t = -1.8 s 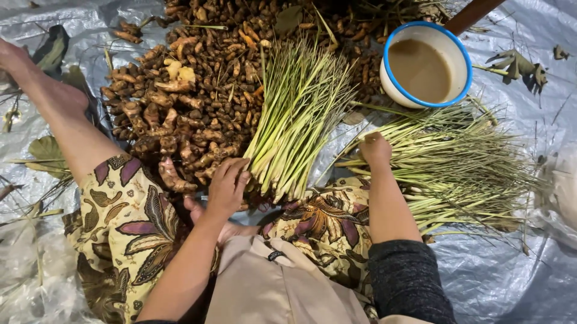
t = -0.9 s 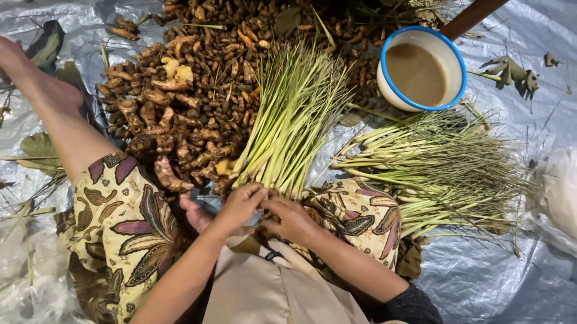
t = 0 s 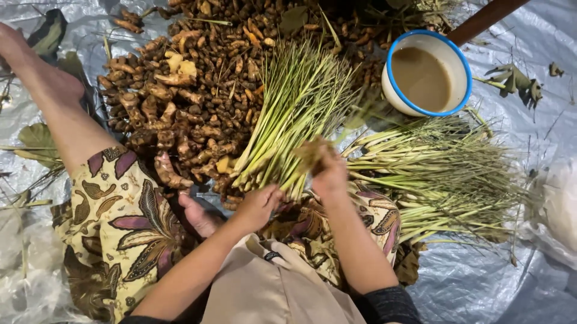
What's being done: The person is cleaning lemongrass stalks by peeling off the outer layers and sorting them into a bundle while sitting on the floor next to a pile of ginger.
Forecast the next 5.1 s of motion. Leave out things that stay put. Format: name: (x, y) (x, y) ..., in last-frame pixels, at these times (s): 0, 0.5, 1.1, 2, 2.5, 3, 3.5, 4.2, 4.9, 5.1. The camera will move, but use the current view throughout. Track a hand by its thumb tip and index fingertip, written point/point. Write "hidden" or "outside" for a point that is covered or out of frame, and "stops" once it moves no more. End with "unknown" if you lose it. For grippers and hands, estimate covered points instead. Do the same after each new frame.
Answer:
crumpled brown leaf: (310, 155) (273, 178) (319, 158) (292, 175) (330, 152) (288, 172) (304, 161) (333, 152) (281, 181) (303, 169)
lemongrass stalk: (335, 140) (322, 132) (336, 144) (321, 141) (334, 153) (326, 136) (329, 139) (334, 152) (321, 140) (326, 144)
left hand: (278, 193)/(277, 203) (266, 184)/(267, 197) (276, 194)/(278, 211) (277, 189)/(276, 207) (279, 194)/(281, 188) (275, 185)/(273, 204) (272, 181)/(268, 204) (279, 193)/(281, 204) (271, 185)/(274, 208) (276, 190)/(277, 211)
right hand: (322, 146)/(320, 136) (274, 178)/(267, 177) (328, 145)/(327, 143) (297, 163)/(297, 158) (340, 146)/(339, 134) (291, 167)/(292, 159) (308, 154)/(308, 147) (339, 150)/(341, 147) (289, 169)/(285, 172) (314, 153)/(306, 154)

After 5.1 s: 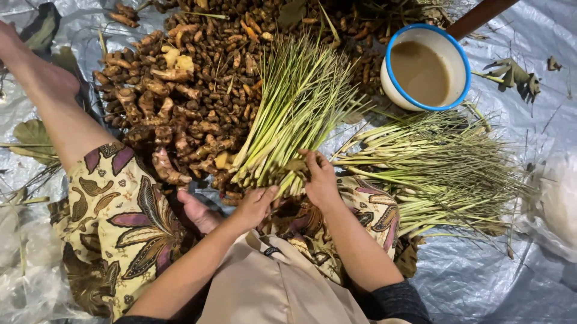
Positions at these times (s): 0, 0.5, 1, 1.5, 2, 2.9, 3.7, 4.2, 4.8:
crumpled brown leaf: (299, 167) (306, 164) (279, 182) (332, 152) (285, 176) (369, 144) (345, 148) (269, 209) (293, 184)
lemongrass stalk: (323, 141) (329, 144) (318, 137) (330, 154) (320, 136) (250, 93) (271, 112) hidden hidden
lemongrass stalk: hidden hidden hidden hidden hidden hidden (405, 124) (306, 134) (304, 155)
left hand: (273, 188)/(274, 209) (271, 187)/(270, 210) (265, 184)/(272, 202) (268, 183)/(270, 206) (274, 184)/(274, 203) (224, 159)/(226, 169) (250, 167)/(255, 159) (262, 195)/(271, 201) (257, 183)/(267, 170)
right hand: (310, 151)/(302, 151) (301, 156)/(302, 155) (273, 179)/(277, 178) (345, 138)/(342, 140) (284, 174)/(292, 173) (370, 133)/(372, 137) (346, 137)/(352, 136) (271, 213)/(270, 200) (301, 168)/(295, 161)

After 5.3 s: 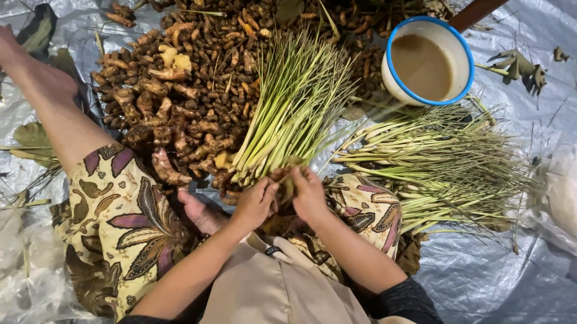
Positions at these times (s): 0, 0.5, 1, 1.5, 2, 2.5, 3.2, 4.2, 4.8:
crumpled brown leaf: (284, 184) (298, 172) (325, 164) (313, 169) (317, 165) (324, 165) (281, 184) (322, 164) (322, 166)
lemongrass stalk: (323, 146) (326, 139) (336, 152) (329, 146) (331, 148) (332, 154) (319, 138) (338, 146) (332, 152)
left hand: (275, 186)/(276, 193) (272, 182)/(276, 201) (277, 190)/(276, 209) (271, 186)/(274, 205) (277, 189)/(275, 208) (279, 197)/(262, 195) (273, 187)/(271, 212) (275, 193)/(279, 201) (273, 192)/(274, 211)
right hand: (294, 166)/(289, 164) (299, 157)/(299, 163) (335, 142)/(327, 144) (315, 149)/(307, 154) (322, 144)/(316, 150) (332, 144)/(331, 150) (275, 177)/(281, 184) (321, 141)/(318, 147) (328, 141)/(319, 149)

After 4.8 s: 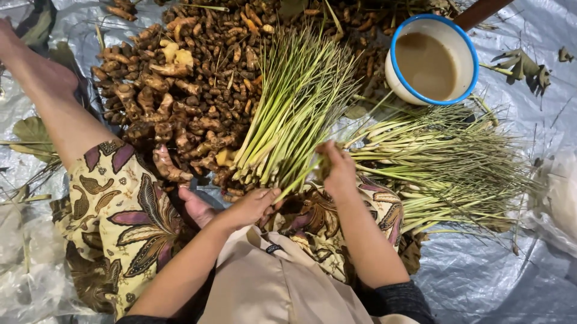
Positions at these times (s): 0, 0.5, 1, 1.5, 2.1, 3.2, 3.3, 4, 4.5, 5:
crumpled brown leaf: (324, 164) (281, 180) (333, 155) (386, 145) (367, 141) (270, 186) (265, 187) (282, 177) (282, 184) (281, 183)
lemongrass stalk: (334, 149) (318, 138) (337, 146) (329, 162) (268, 111) hidden hidden hidden hidden hidden
lemongrass stalk: hidden hidden hidden hidden hidden (247, 93) (217, 94) (308, 127) (322, 149) (319, 135)
left hand: (274, 189)/(275, 208) (274, 196)/(270, 201) (277, 194)/(278, 192) (251, 192)/(258, 188) (254, 168)/(252, 156) (257, 173)/(264, 183) (242, 160)/(256, 169) (263, 182)/(267, 160) (270, 184)/(267, 177) (270, 181)/(269, 190)
right hand: (330, 138)/(321, 147) (267, 180)/(273, 183) (333, 138)/(325, 146) (411, 124)/(398, 131) (360, 146)/(370, 153) (279, 204)/(276, 156) (268, 198)/(269, 162) (285, 171)/(290, 157) (276, 178)/(279, 165) (274, 177)/(280, 174)

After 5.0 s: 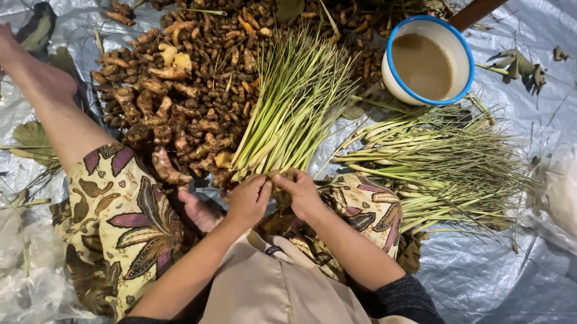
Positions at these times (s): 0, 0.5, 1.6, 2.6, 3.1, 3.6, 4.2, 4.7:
crumpled brown leaf: (280, 184) (328, 155) (341, 149) (281, 184) (334, 155) (281, 184) (309, 165) (286, 178)
lemongrass stalk: (317, 135) (332, 151) (336, 151) (316, 132) (335, 152) (318, 137) (325, 143) (320, 140)
left hand: (269, 182)/(268, 190) (270, 186)/(273, 198) (282, 193)/(275, 202) (266, 189)/(262, 198) (281, 197)/(281, 206) (267, 182)/(268, 192) (270, 186)/(272, 194) (271, 182)/(270, 202)
right hand: (273, 177)/(279, 175) (338, 131)/(326, 134) (352, 133)/(350, 136) (269, 180)/(278, 175) (347, 136)/(345, 144) (270, 177)/(274, 179) (313, 144)/(312, 151) (288, 160)/(294, 164)

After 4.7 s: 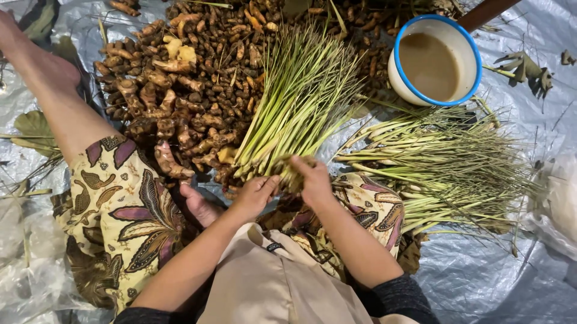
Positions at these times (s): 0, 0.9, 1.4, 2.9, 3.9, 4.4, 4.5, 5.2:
crumpled brown leaf: (290, 174) (282, 181) (342, 146) (369, 141) (290, 186) (279, 175) (284, 178) (285, 172)
lemongrass stalk: (325, 137) (319, 132) (328, 146) (272, 96) hidden hidden hidden hidden
lemongrass stalk: hidden hidden hidden hidden (239, 88) (327, 125) (327, 128) (314, 125)
left hand: (275, 178)/(274, 198) (273, 178)/(268, 199) (256, 177)/(254, 198) (255, 159)/(257, 144) (248, 160)/(255, 159) (268, 182)/(274, 173) (269, 183)/(274, 176) (268, 180)/(271, 181)
right hand: (292, 156)/(298, 160) (276, 169)/(281, 172) (351, 127)/(352, 132) (372, 126)/(379, 128) (284, 169)/(286, 169) (276, 180)/(283, 154) (283, 170)/(288, 163) (273, 188)/(279, 154)

